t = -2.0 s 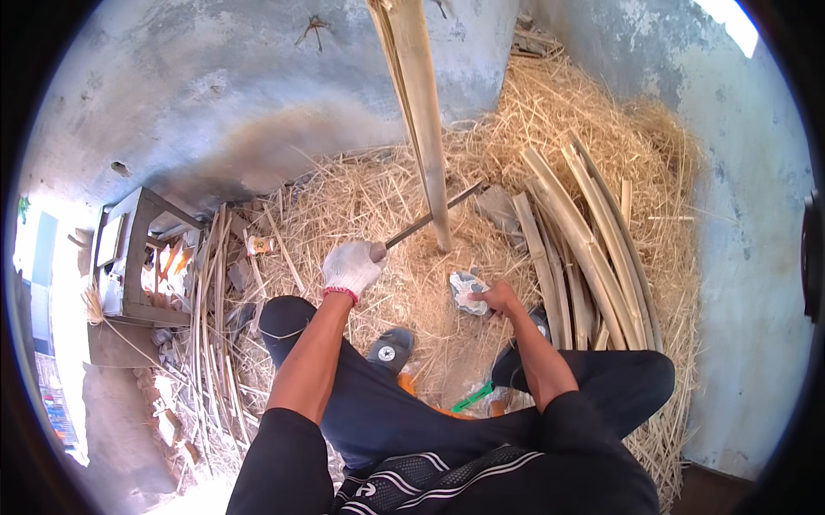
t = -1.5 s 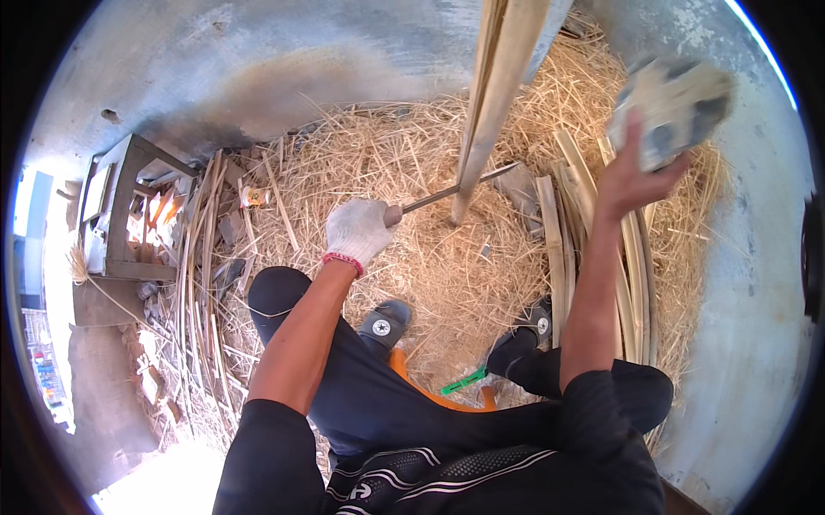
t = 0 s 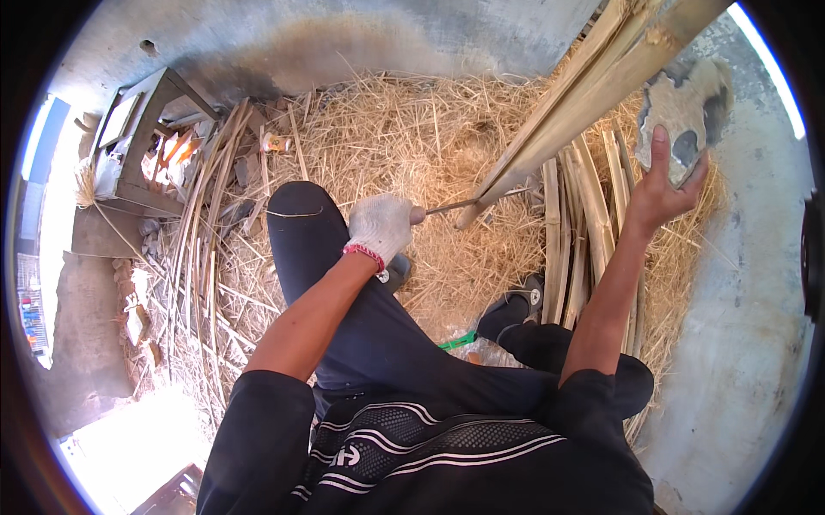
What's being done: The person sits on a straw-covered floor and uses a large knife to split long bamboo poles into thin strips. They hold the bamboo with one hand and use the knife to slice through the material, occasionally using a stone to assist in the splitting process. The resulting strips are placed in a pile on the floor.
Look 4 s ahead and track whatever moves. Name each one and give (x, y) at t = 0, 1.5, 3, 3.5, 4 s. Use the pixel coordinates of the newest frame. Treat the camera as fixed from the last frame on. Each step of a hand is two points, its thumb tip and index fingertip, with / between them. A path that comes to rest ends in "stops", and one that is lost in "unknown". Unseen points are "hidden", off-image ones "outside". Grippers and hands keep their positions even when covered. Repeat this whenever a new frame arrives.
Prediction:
large knife with wooden handle: (451, 206) hidden (476, 234) stops
grey and tan stone: (681, 118) (507, 290) stops
long split bamboo piece: (586, 97) (645, 227) (299, 11) outside outside
long split bamboo piece: hidden hidden (710, 365) (654, 276) (654, 276)
left hand: (411, 218)/(404, 220) (460, 234)/(452, 236) unknown
right hand: (649, 130)/(681, 134) (606, 229)/(637, 201) (730, 444)/(738, 430) (668, 327)/(683, 323) (490, 227)/(511, 226)

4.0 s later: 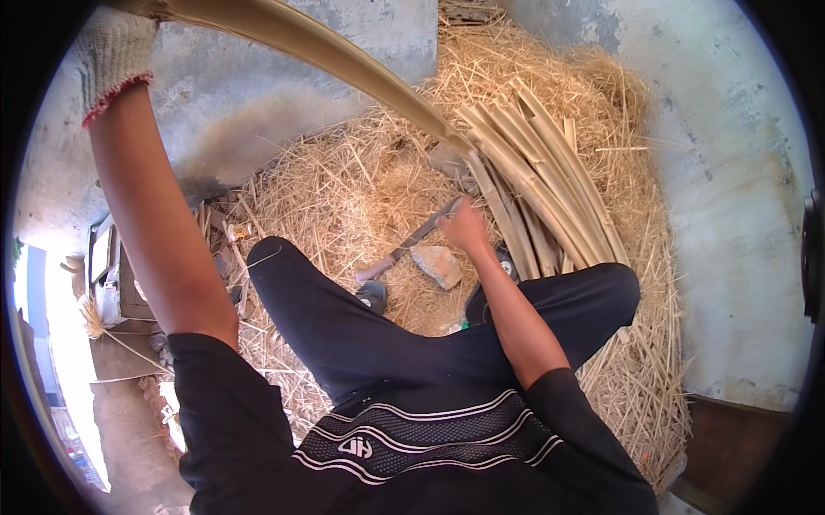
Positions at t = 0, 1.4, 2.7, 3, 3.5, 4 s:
large knife with wooden handle: (412, 241) (501, 157) (342, 8) outside outside outside
long split bamboo piece: (329, 54) (305, 68) (389, 101) (392, 99) (371, 114) (381, 99)
right hand: (435, 227)/(455, 219) (496, 251)/(505, 253) (373, 215)/(420, 163) (370, 241)/(431, 171) (344, 243)/(381, 181) (341, 253)/(400, 171)

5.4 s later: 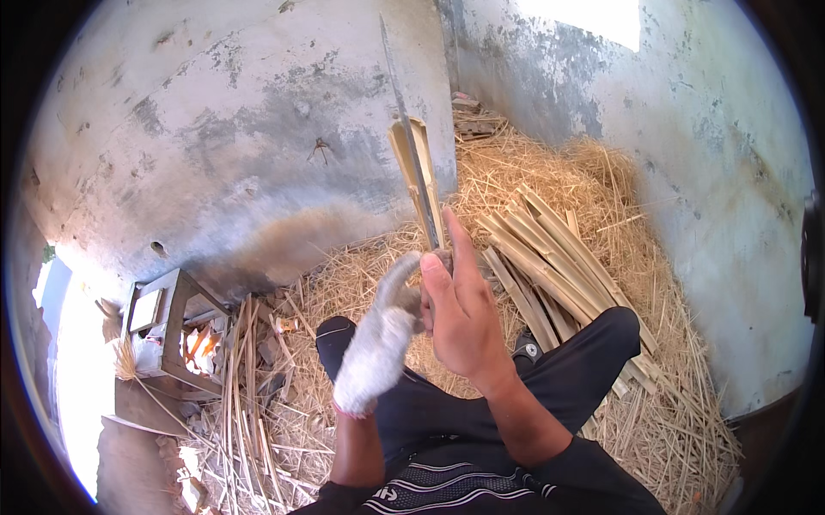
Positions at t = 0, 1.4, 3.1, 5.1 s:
large knife with wooden handle: (419, 178) (382, 170) (401, 186) (436, 211)
grey and tan stone: hidden (475, 357) (434, 52) (459, 80)
long split bamboo piece: (420, 187) (411, 181) (415, 199) (444, 196)
left hand: (409, 303)/(402, 253) (400, 289)/(378, 261) (386, 289)/(386, 276) (422, 301)/(405, 280)
right hand: (422, 262)/(447, 230) (465, 353)/(481, 355) (440, 57)/(423, 21) (476, 91)/(476, 46)

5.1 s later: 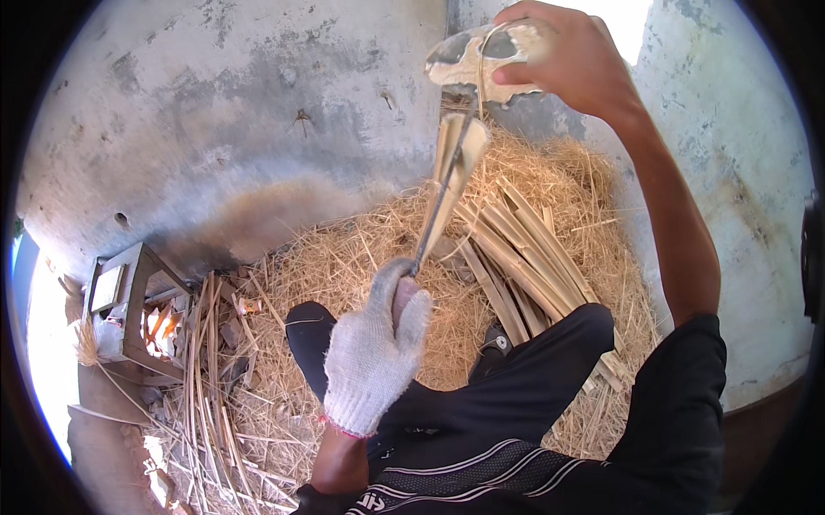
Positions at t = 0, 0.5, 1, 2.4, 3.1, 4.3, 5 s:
large knife with wooden handle: (440, 196) (464, 226) (463, 203) (406, 182) (405, 230) (402, 234) (392, 267)
grey and tan stone: (490, 59) (468, 115) (656, 18) (635, 47) (524, 89) (502, 147) (445, 168)
long split bamboo piece: (451, 180) (471, 202) (473, 184) (431, 168) (444, 164) (408, 167) (415, 165)
left hand: (419, 294)/(398, 269) (437, 308)/(416, 286) (434, 311)/(412, 289) (371, 238)/(364, 249) (386, 268)/(374, 274) (389, 265)/(374, 276) (392, 285)/(381, 307)
right hand: (508, 75)/(512, 29) (486, 95)/(477, 55) outside (631, 12)/outside (529, 60)/(552, 53) (508, 153)/(527, 143) (467, 169)/(483, 159)

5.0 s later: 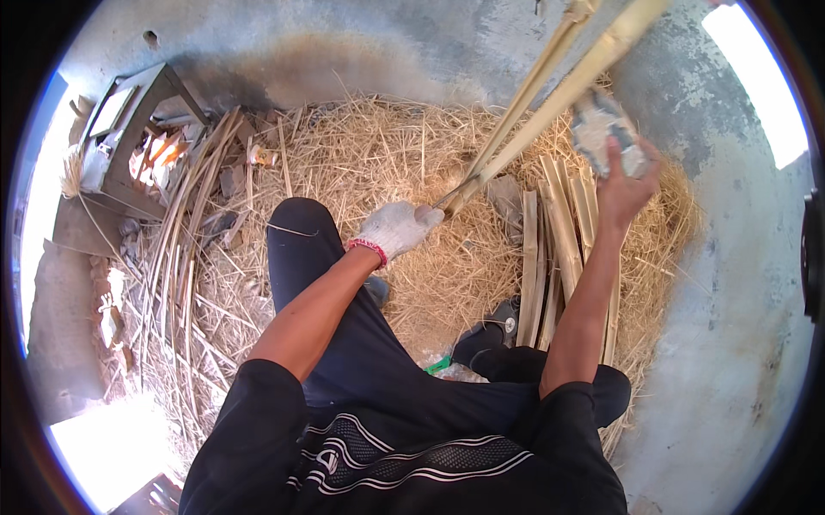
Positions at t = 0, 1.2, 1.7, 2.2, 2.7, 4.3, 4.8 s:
large knife with wooden handle: (454, 194) (458, 201) (459, 197) (445, 215) (452, 212) (445, 240) (445, 240)
grey and tan stone: (606, 134) (539, 113) (523, 128) (487, 174) (508, 304) stops
long split bamboo piece: (548, 97) (599, 101) (597, 107) (619, 170) (514, 92) outside (339, 131)
narrow bamboo strip: hidden hidden hidden hidden hidden (566, 235) (395, 180)
left hand: (444, 217)/(416, 231) (454, 219)/(438, 234) (460, 218)/(443, 236) (442, 226)/(424, 241) (450, 224)/(433, 242) unknown
right hand: (610, 145)/(631, 147) (565, 125)/(581, 121) (561, 132)/(574, 114) (509, 181)/(519, 170) (599, 120)/(613, 114) (670, 219)/(651, 206) (444, 254)/(444, 262)

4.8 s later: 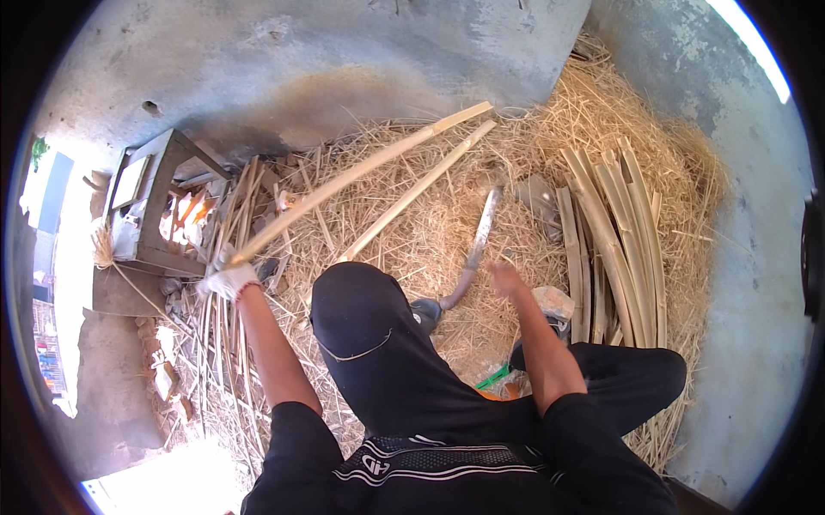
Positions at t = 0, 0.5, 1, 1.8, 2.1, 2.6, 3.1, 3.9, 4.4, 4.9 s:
large knife with wooden handle: (478, 245) (478, 245) (478, 245) (478, 245) (478, 245) (478, 248) (547, 244) hidden (715, 69) (702, 72)
long split bamboo piece: (355, 174) (452, 195) stops
long split bamboo piece: (614, 238) (614, 238) (620, 248) (564, 91) (390, 100) (350, 79) (482, 86) (593, 100) (572, 108) (579, 110)
left hand: (197, 288)/(214, 258) (293, 306)/(309, 303) (360, 315)/(370, 323) unknown
right hand: (483, 263)/(486, 270) (518, 305)/(516, 310) (611, 285)/(624, 277) unknown

